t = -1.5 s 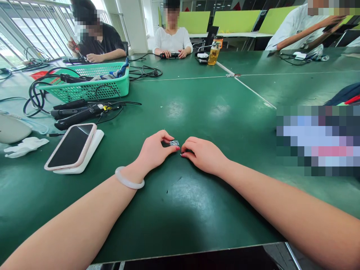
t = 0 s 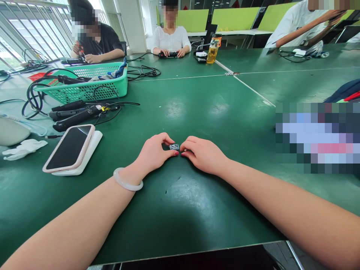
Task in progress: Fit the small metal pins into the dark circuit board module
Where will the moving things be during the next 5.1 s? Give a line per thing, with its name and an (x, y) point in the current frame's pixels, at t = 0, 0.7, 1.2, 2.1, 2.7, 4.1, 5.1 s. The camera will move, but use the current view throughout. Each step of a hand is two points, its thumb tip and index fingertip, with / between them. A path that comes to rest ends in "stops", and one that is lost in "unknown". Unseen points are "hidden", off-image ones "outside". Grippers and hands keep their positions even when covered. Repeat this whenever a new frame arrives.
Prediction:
left hand: (178, 152)/(172, 146) (178, 152)/(172, 145) (183, 158)/(175, 150) (182, 156)/(174, 149) (185, 156)/(174, 149) (182, 152)/(173, 144) (183, 153)/(175, 145)
right hand: (183, 153)/(182, 153) (183, 150)/(182, 154) (183, 150)/(181, 152) (189, 156)/(189, 158) (188, 148)/(176, 145) (186, 151)/(186, 148) (184, 155)/(187, 156)

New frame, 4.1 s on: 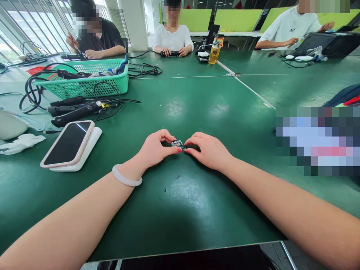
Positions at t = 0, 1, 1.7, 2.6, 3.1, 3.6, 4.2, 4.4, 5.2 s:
small dark circuit board module: (177, 144) (178, 146) (178, 147) (179, 148) (178, 146) (179, 145) (180, 145) (180, 146) (188, 149)
left hand: (183, 151)/(174, 143) (183, 152)/(175, 144) (184, 153)/(176, 146) (184, 155)/(176, 147) (183, 150)/(177, 144) (183, 149)/(179, 144) (185, 149)/(181, 144) (184, 149)/(180, 144) (188, 150)/(187, 147)
right hand: (186, 150)/(186, 147) (184, 154)/(187, 155) (194, 145)/(193, 150) (186, 146)/(184, 149) (186, 148)/(184, 144) (185, 149)/(184, 146) (186, 149)/(186, 146) (186, 150)/(185, 147) (191, 153)/(192, 151)

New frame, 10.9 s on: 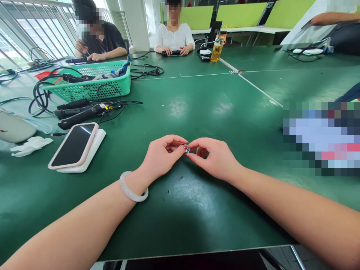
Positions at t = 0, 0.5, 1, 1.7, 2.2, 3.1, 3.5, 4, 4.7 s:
small dark circuit board module: (187, 150) (184, 150) (184, 146) hidden hidden hidden (181, 142) (177, 147) (182, 145)
small metal pin: hidden hidden hidden hidden hidden hidden (185, 152) (184, 154) (189, 143)
left hand: (186, 148)/(187, 144) (183, 140)/(188, 140) (184, 143)/(186, 136) (139, 133)/(142, 125) unknown
right hand: (188, 154)/(187, 152) (189, 155)/(187, 152) (186, 151)/(185, 147) (186, 150)/(186, 147) (190, 150)/(190, 152) (191, 150)/(189, 153) (189, 155)/(186, 147) (187, 155)/(185, 155) (191, 143)/(189, 144)

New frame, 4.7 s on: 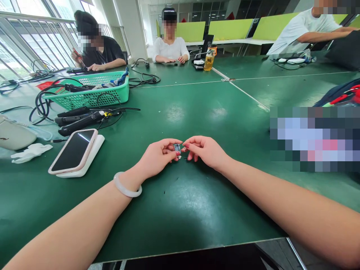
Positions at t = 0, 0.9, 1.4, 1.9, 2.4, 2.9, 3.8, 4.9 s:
left hand: (179, 153)/(182, 144) (178, 155)/(186, 144) (181, 158)/(186, 143) (180, 158)/(186, 144) (176, 152)/(181, 144) (182, 161)/(184, 153) (177, 155)/(176, 150) (176, 153)/(174, 148)
right hand: (185, 145)/(183, 147) (184, 150)/(186, 156) (184, 152)/(186, 155) (184, 154)/(184, 157) (189, 155)/(188, 159) (183, 155)/(180, 157) (181, 156)/(182, 158) (178, 155)/(180, 157)

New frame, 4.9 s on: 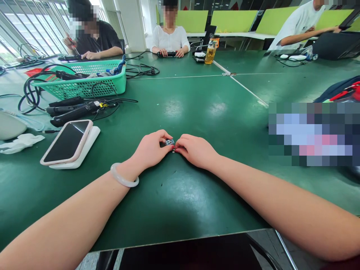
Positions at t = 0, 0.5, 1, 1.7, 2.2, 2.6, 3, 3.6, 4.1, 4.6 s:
left hand: (174, 146)/(172, 141) (177, 151)/(176, 146) (180, 155)/(178, 149) (176, 145)/(175, 138) (175, 146)/(174, 138) (178, 148)/(175, 140) (179, 151)/(175, 144) (179, 149)/(179, 141) (178, 147)/(177, 138) (178, 148)/(177, 142)
right hand: (176, 148)/(177, 150) (189, 146)/(188, 149) (180, 145)/(180, 149) (181, 144)/(179, 146) (177, 154)/(175, 156) (183, 145)/(177, 145) (182, 147)/(176, 142) (181, 144)/(178, 146) (180, 152)/(183, 151) (180, 148)/(182, 151)

